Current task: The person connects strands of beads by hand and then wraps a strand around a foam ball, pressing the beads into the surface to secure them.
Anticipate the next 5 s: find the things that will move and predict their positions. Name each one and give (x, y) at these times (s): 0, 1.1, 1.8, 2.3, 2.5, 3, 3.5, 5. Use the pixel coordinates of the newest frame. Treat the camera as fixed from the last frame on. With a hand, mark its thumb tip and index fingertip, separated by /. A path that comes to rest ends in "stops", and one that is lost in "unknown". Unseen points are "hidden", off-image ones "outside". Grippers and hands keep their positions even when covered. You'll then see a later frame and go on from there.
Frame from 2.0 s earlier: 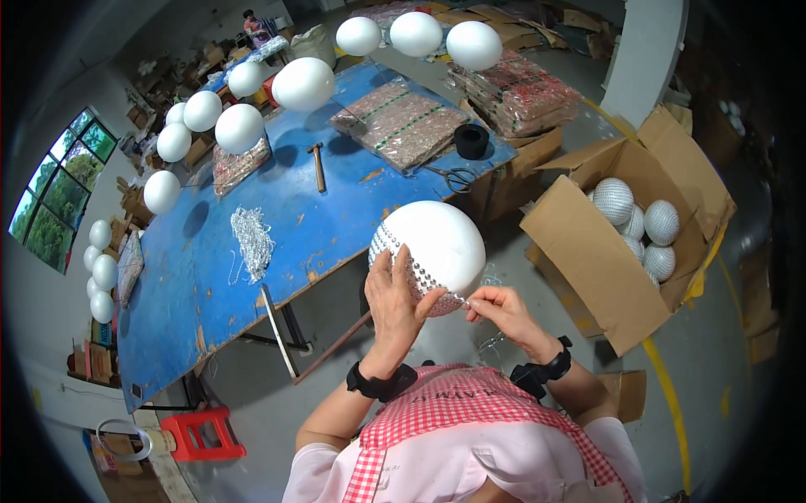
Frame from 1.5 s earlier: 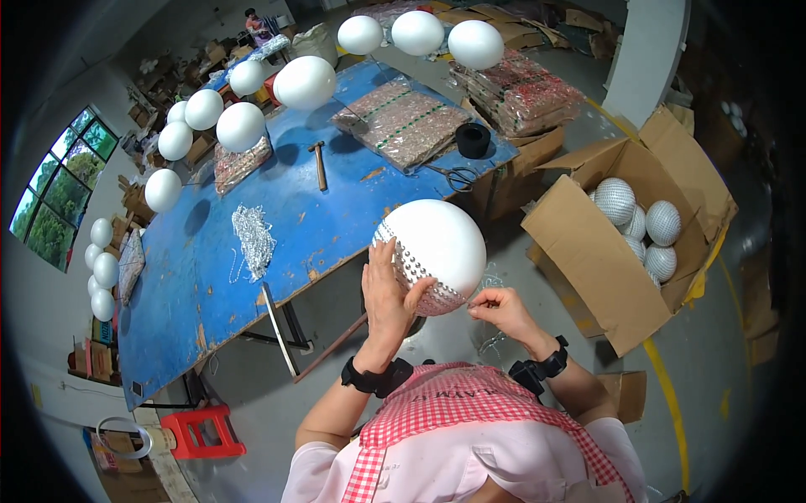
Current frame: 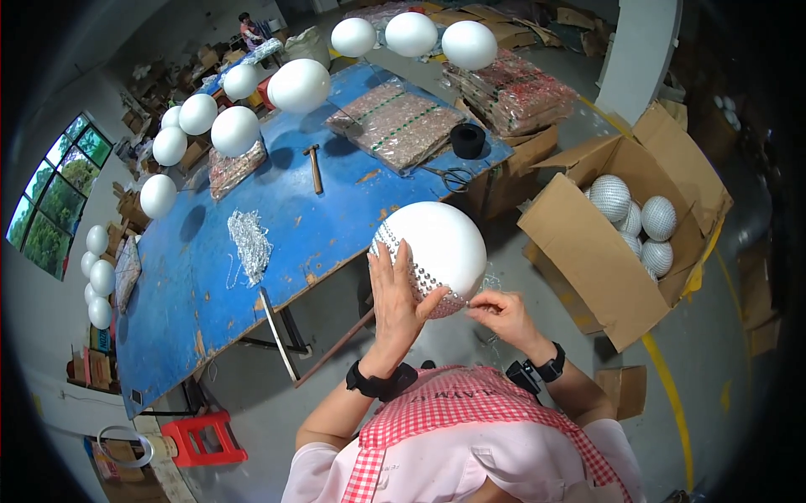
silver bead strand: (463, 302) (463, 311) (471, 314) (470, 323) (482, 320) (472, 317) stops
left hand: (444, 292)/(402, 245) (441, 294)/(398, 243) (432, 284)/(387, 243) (421, 274)/(385, 245) (422, 272)/(389, 245) (427, 286)/(393, 249) (433, 296)/(387, 253) (408, 292)/(376, 265)
right hand: (472, 309)/(475, 303) (465, 325)/(466, 327) (483, 323)/(479, 323) (476, 334)/(477, 337) (491, 337)/(490, 339) (478, 328)/(476, 332) (482, 324)/(478, 331) (482, 315)/(480, 320)

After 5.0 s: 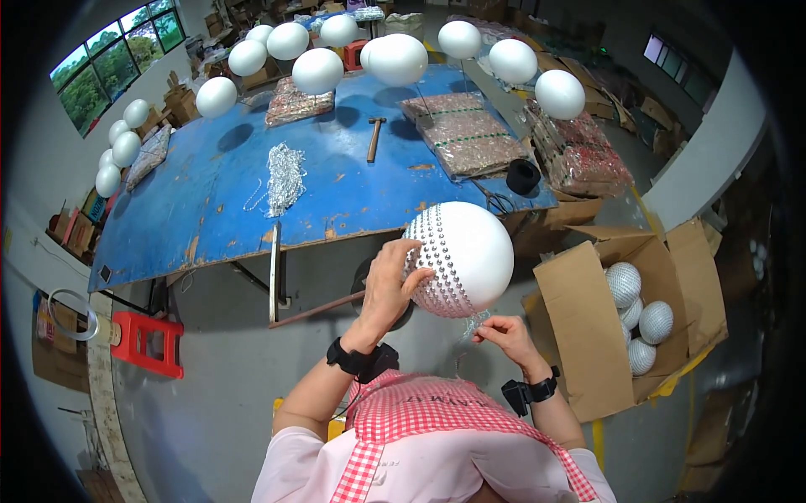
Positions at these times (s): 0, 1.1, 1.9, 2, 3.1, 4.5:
silver bead strand: (474, 328) (474, 327) (476, 317) (476, 316) (481, 312) (485, 308)

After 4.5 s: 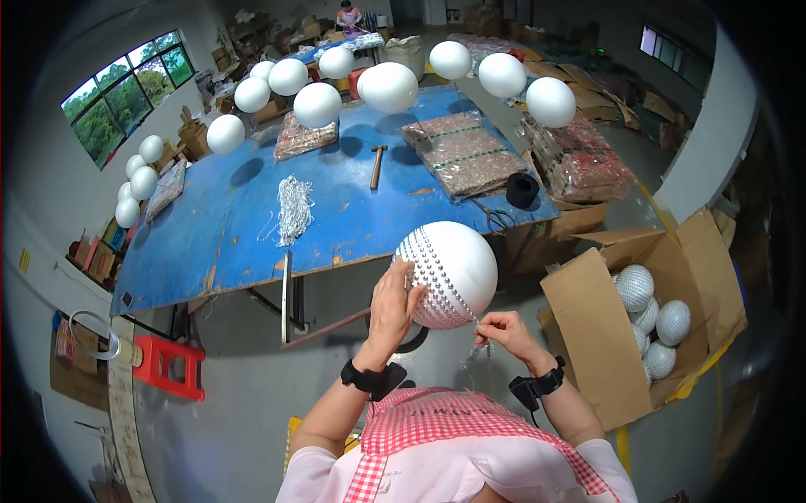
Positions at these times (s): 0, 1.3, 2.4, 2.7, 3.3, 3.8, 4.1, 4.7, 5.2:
silver bead strand: (479, 322) (479, 330) (484, 343) (484, 340) (486, 344) (478, 356) (473, 334) (472, 328) (467, 325)
left hand: (429, 295)/(407, 263) (438, 301)/(421, 263) (448, 325)/(467, 307) (445, 325)/(464, 308) (440, 321)/(462, 304) (444, 329)/(465, 306) (445, 329)/(465, 307) (443, 328)/(459, 306) (438, 332)/(449, 301)
right hand: (480, 330)/(476, 335) (483, 333)/(479, 334) (487, 363)/(484, 367) (490, 355)/(486, 361) (499, 359)/(498, 362) (489, 377)/(486, 372) (471, 352)/(470, 341) (476, 339)/(471, 341) (476, 330)/(472, 330)

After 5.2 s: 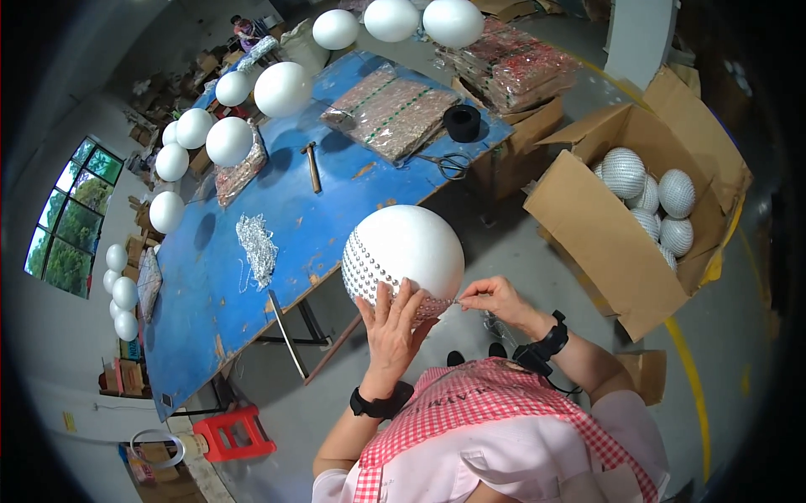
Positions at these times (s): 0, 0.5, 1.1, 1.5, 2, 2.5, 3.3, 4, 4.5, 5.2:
silver bead strand: (453, 302) (457, 306) (450, 312) (456, 318) (462, 312) (454, 319) (457, 312) (454, 317) (458, 313) (448, 328)
left hand: (428, 321)/(420, 292) (414, 316)/(391, 281) (401, 308)/(381, 281) (391, 298)/(377, 274) (397, 299)/(360, 264) (403, 304)/(363, 271) (388, 295)/(349, 268) (398, 301)/(360, 267) (397, 304)/(353, 266) (386, 298)/(360, 283)
right hand: (465, 303)/(461, 304) (465, 311)/(469, 313) (462, 314)/(457, 315) (464, 325)/(462, 329) (467, 323)/(468, 327) (461, 332)/(461, 336) (462, 319)/(463, 325) (460, 329)/(459, 334) (463, 323)/(464, 328) (457, 342)/(458, 347)

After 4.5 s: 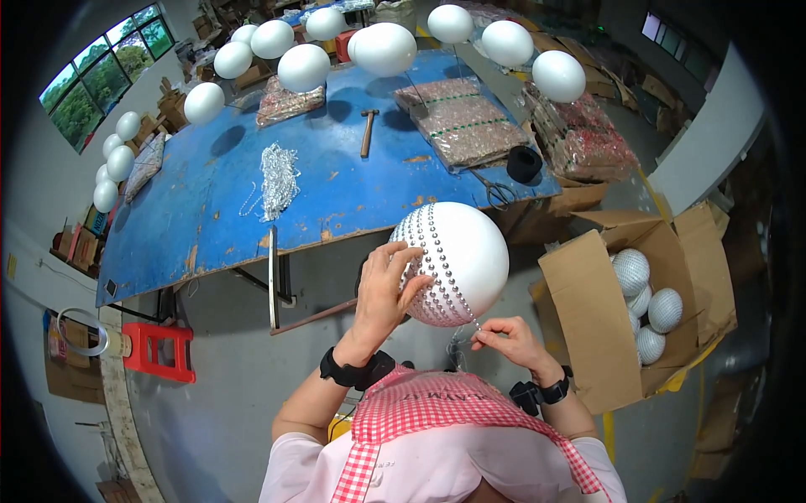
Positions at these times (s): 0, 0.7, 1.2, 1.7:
left hand: (433, 294)/(411, 241) (427, 284)/(413, 259) (434, 290)/(407, 237) (434, 289)/(413, 240)
right hand: (480, 336)/(475, 341) (471, 351)/(467, 356) (480, 332)/(476, 338) (484, 327)/(482, 333)

